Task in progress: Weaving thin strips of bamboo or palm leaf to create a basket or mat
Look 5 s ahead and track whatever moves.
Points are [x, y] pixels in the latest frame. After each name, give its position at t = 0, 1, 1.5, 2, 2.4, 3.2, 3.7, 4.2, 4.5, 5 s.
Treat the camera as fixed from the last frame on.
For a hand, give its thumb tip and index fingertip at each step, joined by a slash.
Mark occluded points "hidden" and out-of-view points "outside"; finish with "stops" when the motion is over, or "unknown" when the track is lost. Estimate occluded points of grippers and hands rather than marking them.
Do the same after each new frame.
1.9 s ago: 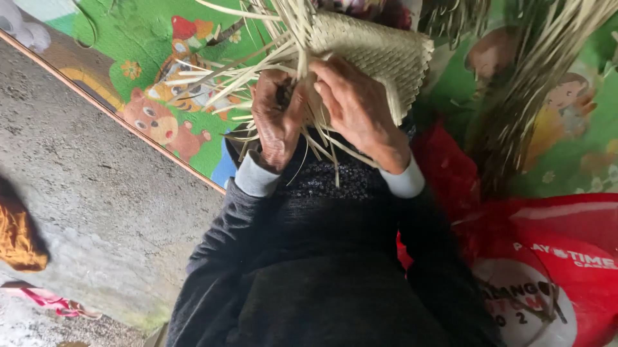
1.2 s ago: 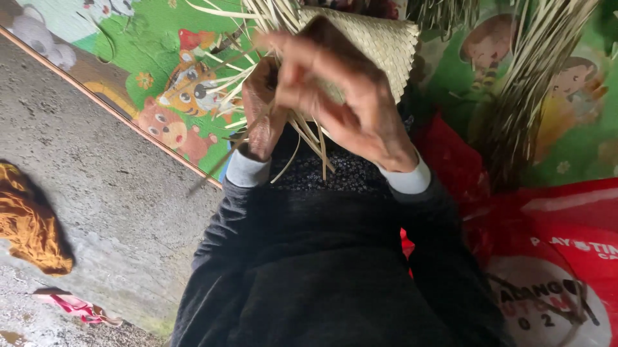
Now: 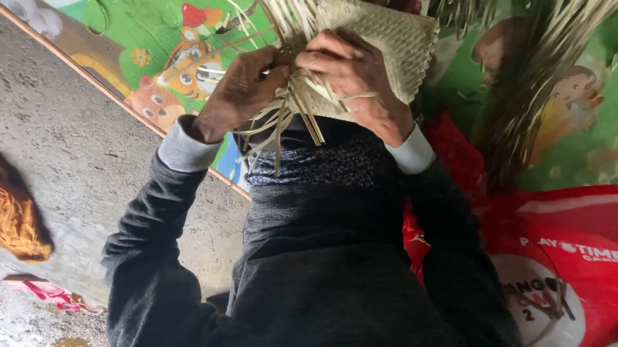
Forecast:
partly woven palm-leaf basket: [350, 50] [348, 56] [353, 54] [354, 58] [353, 56] [353, 59] [352, 61] [351, 57] [363, 23] outside
left hand: [287, 76]/[288, 78] [295, 76]/[296, 75] [293, 75]/[302, 76] [300, 76]/[305, 69] [299, 74]/[305, 68] [300, 74]/[309, 44] [308, 70]/[311, 63] [327, 75]/[329, 69] [320, 56]/[321, 48] [272, 7]/[279, 15]
right hand: [314, 51]/[307, 64] [301, 65]/[299, 58] [306, 60]/[306, 61] [310, 49]/[308, 55] [307, 68]/[306, 66] [319, 68]/[319, 68] [323, 66]/[314, 62] outside/[372, 30] [323, 45]/[321, 25] [306, 75]/[303, 71]

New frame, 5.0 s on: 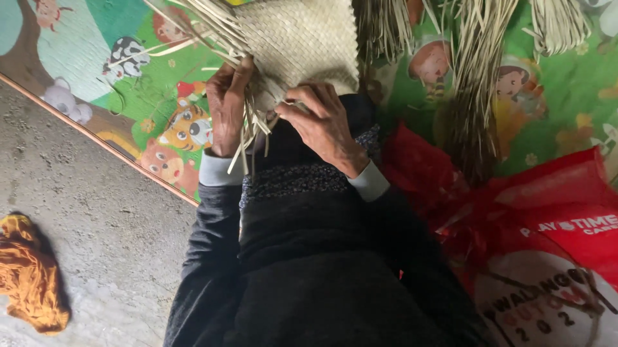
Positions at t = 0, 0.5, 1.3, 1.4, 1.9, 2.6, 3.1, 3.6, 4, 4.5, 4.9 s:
partly woven palm-leaf basket: [295, 50] [309, 56] [305, 72] [302, 69] [293, 64] [292, 66] [288, 63] [295, 59] stops
left hand: [248, 64]/[255, 69] [267, 65]/[259, 74] [286, 70]/[288, 61] [284, 66]/[287, 65] [281, 61]/[276, 57] [277, 55]/[275, 68] [244, 66]/[273, 63] [268, 69]/[270, 67] [268, 70]/[267, 69] [263, 72]/[271, 66] [269, 70]/[271, 60]
right hand: [282, 111]/[279, 107] [355, 68]/[370, 34] [326, 76]/[319, 66] [306, 76]/[292, 66] [278, 70]/[253, 55] [269, 70]/[270, 65] [274, 57]/[271, 54] [275, 76]/[266, 56] [275, 73]/[265, 66] [269, 56]/[268, 53] [259, 64]/[257, 60]

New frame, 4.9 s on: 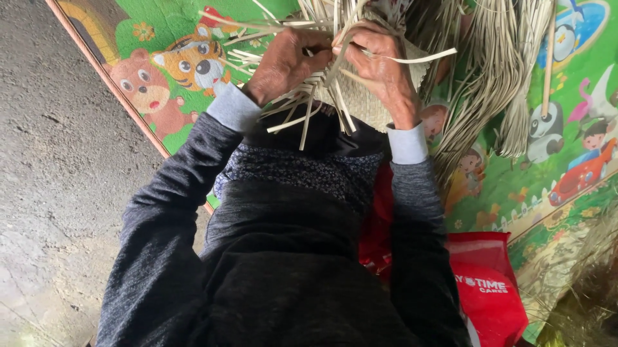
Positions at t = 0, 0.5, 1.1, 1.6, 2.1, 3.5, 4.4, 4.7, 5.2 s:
partly woven palm-leaf basket: [363, 69] [362, 69] [364, 68] [364, 72] [361, 83] [392, 120] [383, 98] [384, 101] [377, 101]
left hand: [330, 60]/[336, 53] [331, 55]/[336, 61] [332, 63]/[335, 62] [335, 66]/[341, 63] [339, 73]/[341, 72] [358, 105]/[346, 112] [344, 100]/[337, 92] [348, 98]/[336, 98] [333, 98]/[333, 92]
right hand: [333, 50]/[334, 46] [343, 67]/[334, 61] [337, 62]/[335, 54] [351, 66]/[347, 62] [358, 65]/[348, 44] [385, 115]/[383, 103] [366, 95]/[368, 81] [374, 96]/[377, 87] [364, 95]/[366, 86]

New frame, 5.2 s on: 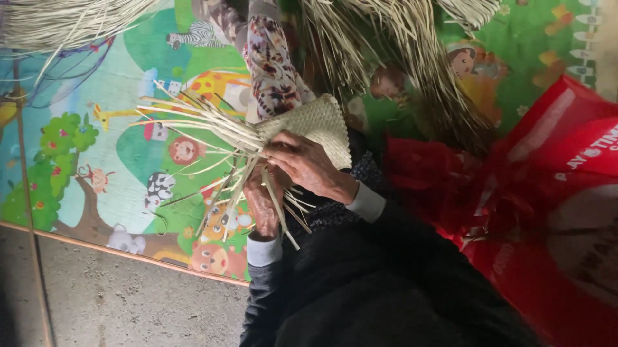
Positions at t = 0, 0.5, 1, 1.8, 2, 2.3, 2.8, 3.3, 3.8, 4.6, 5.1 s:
partly woven palm-leaf basket: [297, 140] [297, 135] [282, 128] [295, 131] [298, 131] [294, 133] [295, 135] [285, 133] stops
left hand: [274, 167]/[275, 162] [281, 158]/[277, 155] [249, 142]/[259, 156] [270, 134]/[266, 129] [269, 140]/[269, 136] [274, 138]/[261, 137] [264, 135]/[259, 128] [254, 156]/[251, 146] [253, 143]/[249, 136] [257, 147]/[256, 146] [254, 150]/[256, 144]
right hand: [268, 159]/[264, 153] [266, 146]/[273, 152] [283, 166]/[286, 170] [283, 145]/[270, 143] [278, 137]/[262, 132] [278, 133]/[272, 134] [262, 171]/[248, 160] [287, 132]/[258, 129] [254, 132]/[266, 132] [253, 135]/[259, 134] [265, 135]/[258, 140]

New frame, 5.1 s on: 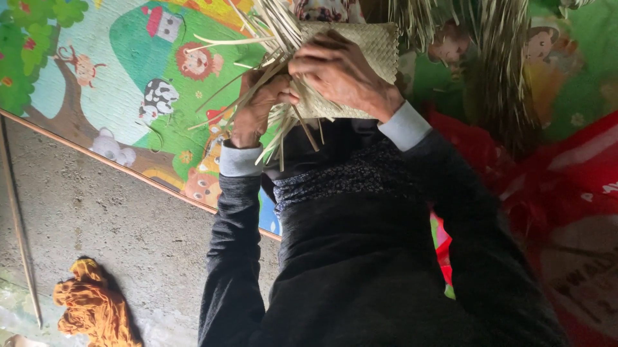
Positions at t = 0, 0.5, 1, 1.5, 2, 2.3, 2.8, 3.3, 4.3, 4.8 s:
partly woven palm-leaf basket: [334, 71] [336, 78] [337, 78] [344, 80] [347, 77] [338, 74] [340, 72] [346, 82] [345, 79] [341, 76]
left hand: [291, 82]/[294, 76] [301, 80]/[304, 77] [298, 81]/[299, 79] [306, 89]/[307, 81] [313, 91]/[305, 78] [302, 92]/[303, 102] [300, 90]/[300, 98] [312, 99]/[310, 93] [314, 100]/[311, 84] [303, 88]/[305, 81]
right hand: [303, 69]/[297, 71] [294, 67]/[293, 59] [302, 74]/[306, 68] [299, 62]/[307, 68] [308, 74]/[309, 74] [311, 78]/[307, 72] [305, 84]/[315, 87] [305, 80]/[302, 80] [310, 82]/[318, 83] [318, 102]/[319, 102]

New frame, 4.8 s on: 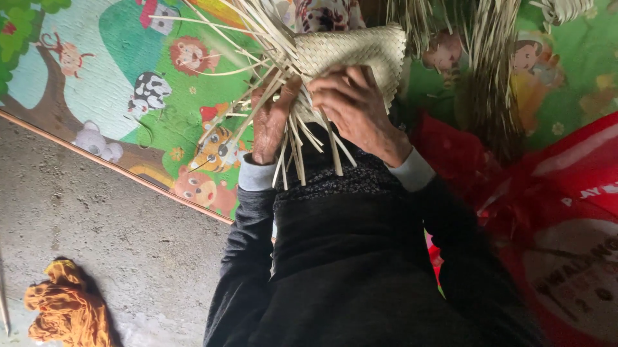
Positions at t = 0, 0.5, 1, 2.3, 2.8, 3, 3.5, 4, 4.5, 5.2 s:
partly woven palm-leaf basket: [336, 71] [333, 79] [335, 82] [326, 78] [323, 76] [325, 76] [324, 77] [326, 83] stops
left hand: [298, 83]/[298, 75] [306, 83]/[300, 84] [306, 87]/[299, 67] [282, 91]/[273, 85] [280, 91]/[281, 91] [283, 92]/[282, 90] [284, 91]/[283, 86] [286, 89]/[286, 85] [277, 88]/[276, 78] [281, 90]/[288, 78]
right hand: [313, 98]/[314, 98] [320, 111]/[312, 109] [319, 89]/[301, 68] [281, 133]/[266, 121] [306, 84]/[284, 78] [318, 67]/[305, 58] [295, 70]/[284, 62] [281, 81]/[289, 73] [282, 77]/[289, 72] [286, 77]/[296, 77]

